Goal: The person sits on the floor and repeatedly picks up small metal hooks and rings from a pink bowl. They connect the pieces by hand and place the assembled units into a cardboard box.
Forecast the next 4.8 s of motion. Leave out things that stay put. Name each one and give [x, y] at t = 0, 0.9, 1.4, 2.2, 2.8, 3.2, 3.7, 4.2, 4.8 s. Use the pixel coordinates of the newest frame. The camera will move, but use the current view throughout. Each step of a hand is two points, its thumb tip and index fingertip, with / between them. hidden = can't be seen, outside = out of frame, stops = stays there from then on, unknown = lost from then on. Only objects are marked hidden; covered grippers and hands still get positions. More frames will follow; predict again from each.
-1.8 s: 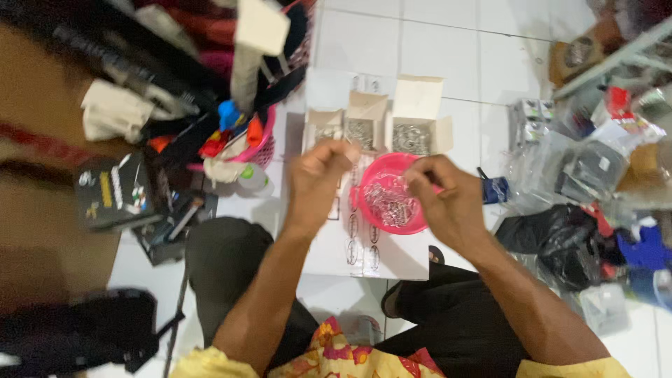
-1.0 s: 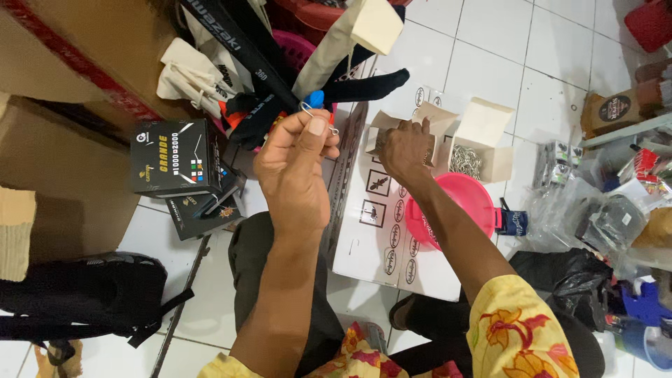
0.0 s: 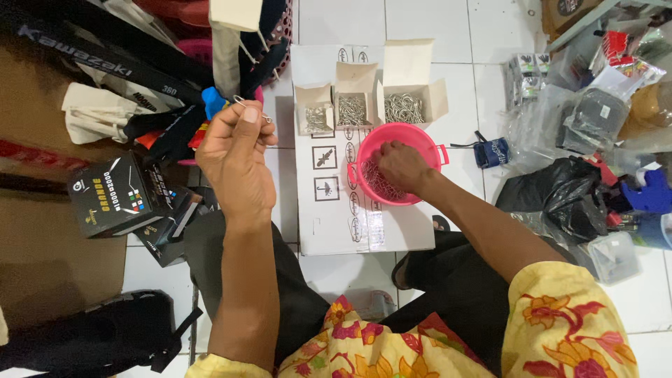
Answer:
silver metal hook: [250, 107] [295, 113] [315, 116] [391, 148] [376, 130] [377, 131] [365, 131] [164, 107] [155, 108]
left hand: [253, 111]/[254, 107] [300, 114]/[299, 113] [322, 121]/[320, 121] [394, 156]/[393, 153] [378, 138]/[381, 132] [377, 139]/[380, 133] [368, 133]/[371, 130] [171, 120]/[176, 111] [158, 122]/[166, 110]
right hand: [388, 164]/[384, 161] [390, 163]/[382, 162] [386, 165]/[385, 165] [405, 143]/[401, 125] [389, 140]/[390, 138] [393, 147]/[393, 150] [388, 138]/[389, 139] [334, 131]/[338, 132] [326, 113]/[333, 113]

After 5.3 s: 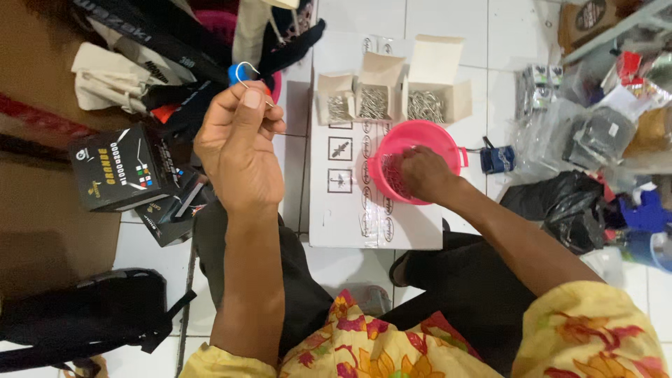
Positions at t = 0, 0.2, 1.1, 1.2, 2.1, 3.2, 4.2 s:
silver metal hook: [250, 81] [276, 82] [413, 151] [416, 153] [431, 158] [426, 142] [418, 130]
silver metal hook: hidden hidden [431, 161] [434, 161] [445, 156] [431, 145] [435, 136]
left hand: [253, 96]/[257, 87] [279, 96]/[280, 89] [413, 158]/[413, 155] [416, 160]/[416, 158] [434, 166]/[435, 163] [426, 150]/[427, 149] [420, 140]/[426, 135]
right hand: [398, 177]/[404, 172] [394, 172]/[389, 161] [444, 165]/[437, 160] [444, 166]/[435, 160] [456, 159]/[449, 156] [434, 157]/[433, 155] [445, 151]/[442, 145]

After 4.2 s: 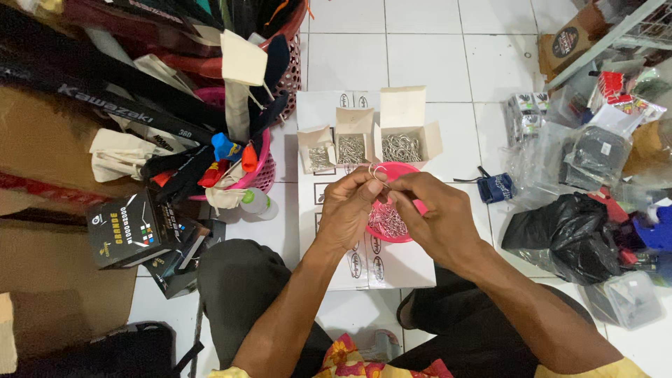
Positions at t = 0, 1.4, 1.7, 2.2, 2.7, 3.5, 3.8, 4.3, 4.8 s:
silver metal hook: [376, 174] [233, 144] [212, 149] [234, 147] [282, 150] [386, 186] [399, 190] stops
left hand: [379, 183]/[385, 178] [235, 152]/[240, 144] [214, 158]/[221, 148] [237, 155]/[242, 145] [282, 155]/[284, 148] [385, 193]/[389, 189] [399, 196]/[404, 190] [396, 196]/[400, 193] [394, 193]/[397, 190]
right hand: [394, 193]/[390, 188] [377, 161]/[378, 161] [359, 144]/[361, 142] [381, 222]/[386, 221] [387, 210]/[381, 209] [412, 184]/[409, 182] [409, 179]/[409, 176] [413, 186]/[412, 183] [411, 191]/[408, 188]

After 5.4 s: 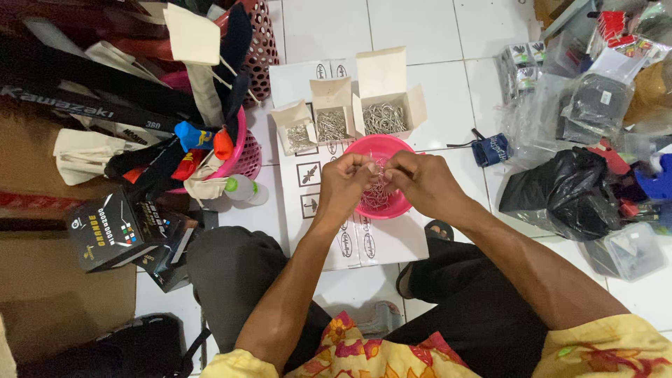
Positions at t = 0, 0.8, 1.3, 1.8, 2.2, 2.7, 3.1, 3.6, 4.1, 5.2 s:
silver metal hook: [372, 161] [369, 153] [183, 133] [147, 145] [215, 141] [285, 139] [359, 162] [366, 166] [351, 153] [334, 149]
silver metal hook: hidden hidden hidden hidden hidden hidden [381, 173] [383, 173] [374, 177] [339, 167]
left hand: [372, 167]/[374, 163] [369, 161]/[371, 155] [188, 143]/[192, 133] [151, 154]/[159, 144] [215, 145]/[222, 135] [286, 144]/[288, 138] [362, 167]/[363, 163] [365, 171]/[370, 169] [352, 159]/[355, 156] [333, 155]/[335, 148]
right hand: [388, 175]/[382, 176] [375, 169]/[375, 164] [326, 142]/[325, 139] [305, 134]/[303, 129] [365, 189]/[361, 183] [383, 176]/[376, 174] [386, 170]/[381, 158] [385, 171]/[379, 162] [381, 179]/[377, 173] [344, 168]/[347, 166]

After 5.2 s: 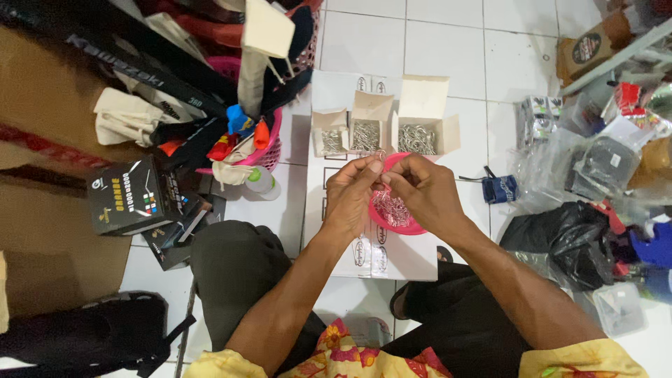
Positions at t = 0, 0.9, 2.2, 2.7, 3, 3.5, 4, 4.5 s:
pink plastic bowl: [404, 193] [404, 193] [415, 234] [411, 235] [411, 225] [406, 211] [400, 209] [400, 209]
silver metal hook: hidden hidden hidden hidden hidden hidden [308, 148] [290, 139]
tangled clump of metal hooks: hidden hidden [403, 229] [406, 231] [404, 222] [393, 213] [386, 208] [386, 208]
left hand: [379, 164]/[380, 158] [306, 151]/[310, 146] [377, 175]/[378, 173] [373, 173]/[371, 176] [364, 172]/[362, 173] [316, 169]/[318, 168] [301, 161]/[307, 148] [290, 150]/[299, 147]
right hand: [388, 178]/[391, 177] [382, 149]/[382, 148] [452, 232]/[452, 230] [448, 232]/[447, 232] [446, 222]/[445, 226] [431, 177]/[428, 173] [366, 132]/[374, 125] [408, 185]/[412, 193]

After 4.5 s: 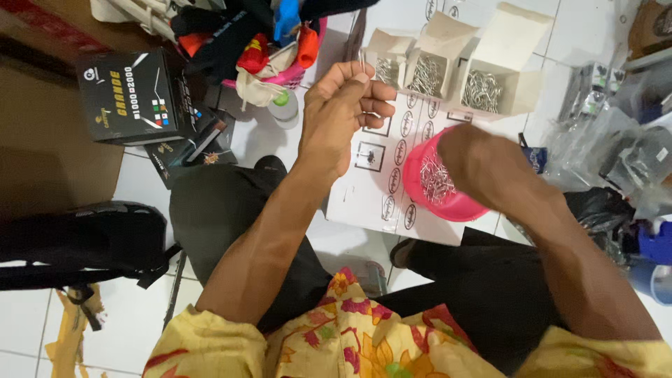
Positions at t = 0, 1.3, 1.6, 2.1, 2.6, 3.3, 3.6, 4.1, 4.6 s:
silver metal hook: [363, 63] [408, 154] [408, 145] hidden hidden hidden hidden hidden hidden
silver metal hook: hidden hidden hidden [472, 161] [482, 159] [476, 169] [471, 174] [497, 168] [490, 162]
tangled clump of metal hooks: [438, 176] [438, 176] [438, 176] [438, 176] [451, 165] [448, 168] [443, 165] [439, 166] hidden
left hand: [361, 78]/[372, 77] [407, 161]/[415, 162] [403, 158]/[409, 161] [431, 144]/[448, 142] [463, 158]/[471, 159] [464, 159]/[472, 157] [449, 163]/[457, 163] [464, 163]/[469, 159] [473, 148]/[472, 146]
right hand: [469, 146]/[470, 155] [465, 166]/[464, 167] [471, 160]/[469, 163] [486, 152]/[481, 156] [493, 151]/[487, 158] [486, 166]/[478, 174] [485, 170]/[478, 177] [513, 164]/[505, 161] [494, 159]/[496, 153]

